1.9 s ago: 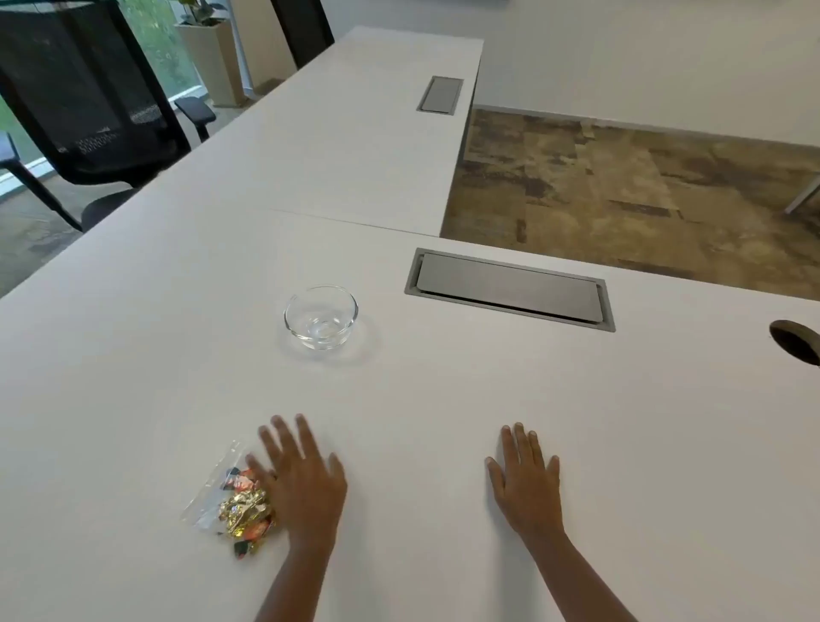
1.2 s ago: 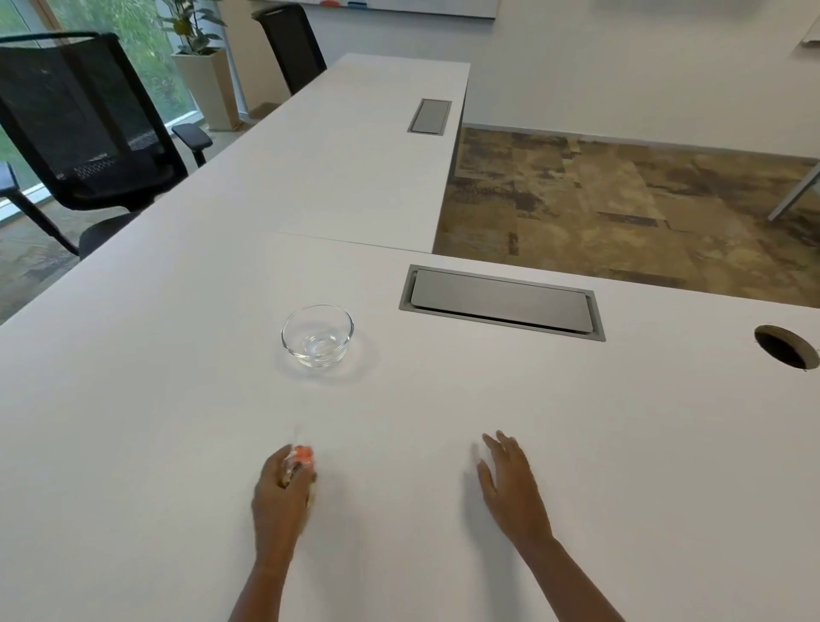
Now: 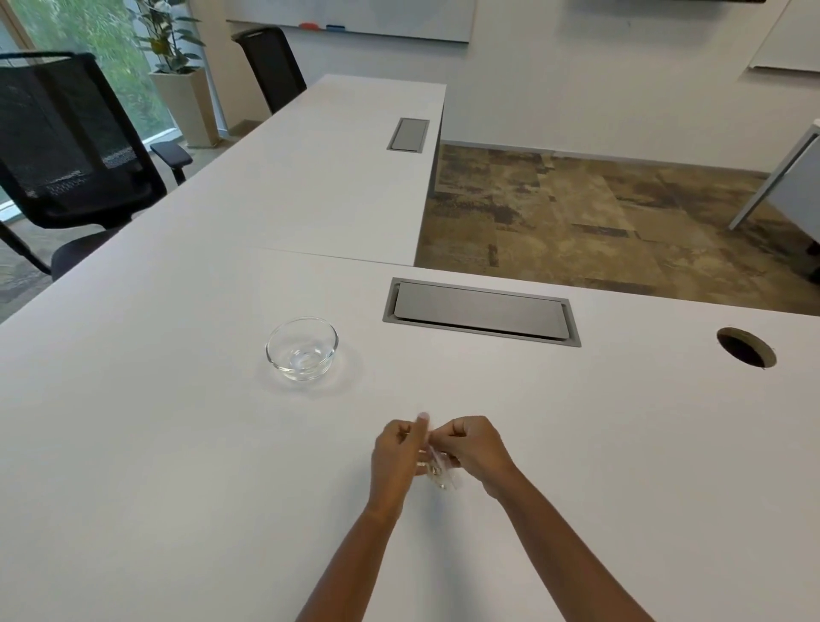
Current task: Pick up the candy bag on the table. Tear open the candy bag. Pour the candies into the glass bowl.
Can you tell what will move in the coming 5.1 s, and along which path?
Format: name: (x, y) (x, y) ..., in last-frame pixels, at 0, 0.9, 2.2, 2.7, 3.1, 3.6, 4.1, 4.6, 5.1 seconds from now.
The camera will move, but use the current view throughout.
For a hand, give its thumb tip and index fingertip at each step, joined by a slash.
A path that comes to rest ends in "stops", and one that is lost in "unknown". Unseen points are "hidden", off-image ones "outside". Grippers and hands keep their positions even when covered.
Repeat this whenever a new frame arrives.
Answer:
clear plastic candy bag: (438, 464) (440, 473) (436, 454) (447, 436) (465, 437) (431, 417) (364, 336) (309, 335) (292, 322)
bunch of gold and orange wrapped candies: (434, 467) (439, 482) (436, 459) (442, 438) (466, 441) (441, 429) (373, 347) (313, 338) (300, 355)
left hand: (421, 417)/(422, 434) (430, 439)/(436, 451) (424, 434)/(425, 444) (425, 404)/(427, 413) (446, 400)/(448, 409) (396, 379)/(401, 387) (276, 356)/(262, 359) (274, 368)/(265, 357) (278, 371)/(264, 356)
right hand: (425, 435)/(428, 449) (447, 430)/(441, 434) (460, 439)/(456, 451) (498, 428)/(483, 429) (489, 427)/(453, 429) (453, 412)/(441, 418) (381, 322)/(380, 330) (320, 300)/(318, 311) (297, 291)/(293, 286)

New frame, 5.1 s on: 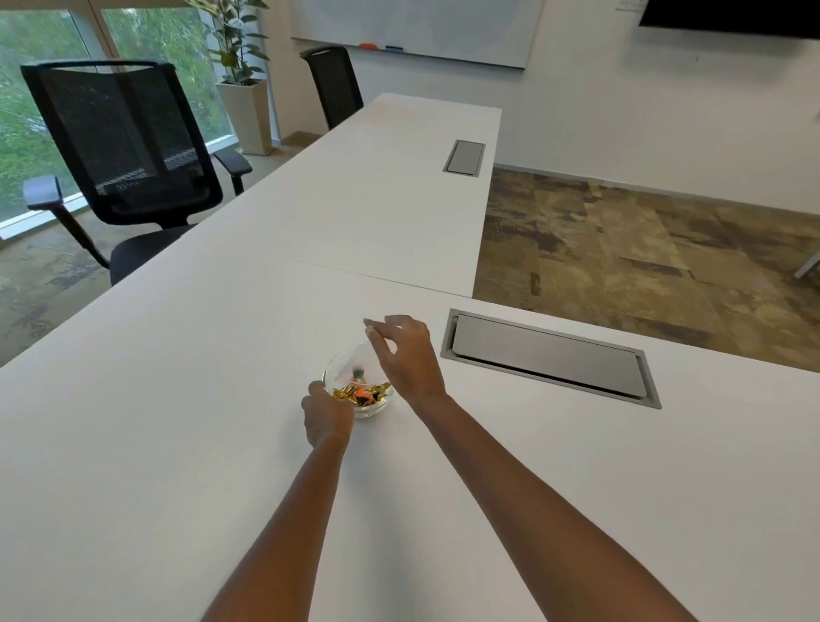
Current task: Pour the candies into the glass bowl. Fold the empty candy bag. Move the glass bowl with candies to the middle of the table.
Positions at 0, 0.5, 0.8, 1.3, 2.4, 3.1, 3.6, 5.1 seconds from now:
clear plastic candy bag: (363, 360) (430, 381) (444, 426) (491, 457) (383, 474) (375, 493) stops
small glass bowl: (359, 385) (359, 385) (359, 385) (359, 385) (359, 385) (359, 385) (361, 385) (540, 411)
bunch of gold and orange wrapped candies: (361, 392) (361, 392) (361, 392) (361, 392) (361, 392) (361, 392) (361, 392) (540, 420)
left hand: (337, 407)/(321, 387) (383, 385)/(392, 382) (405, 409)/(419, 410) (445, 429)/(459, 442) (345, 467)/(346, 484) (333, 458)/(321, 459) (318, 378)/(324, 379) (506, 399)/(508, 399)
right hand: (372, 328)/(366, 321) (462, 385)/(453, 387) (493, 435)/(484, 438) (526, 426)/(522, 434) (405, 499)/(415, 455) (411, 447)/(411, 435) (401, 377)/(398, 376) (576, 415)/(568, 411)

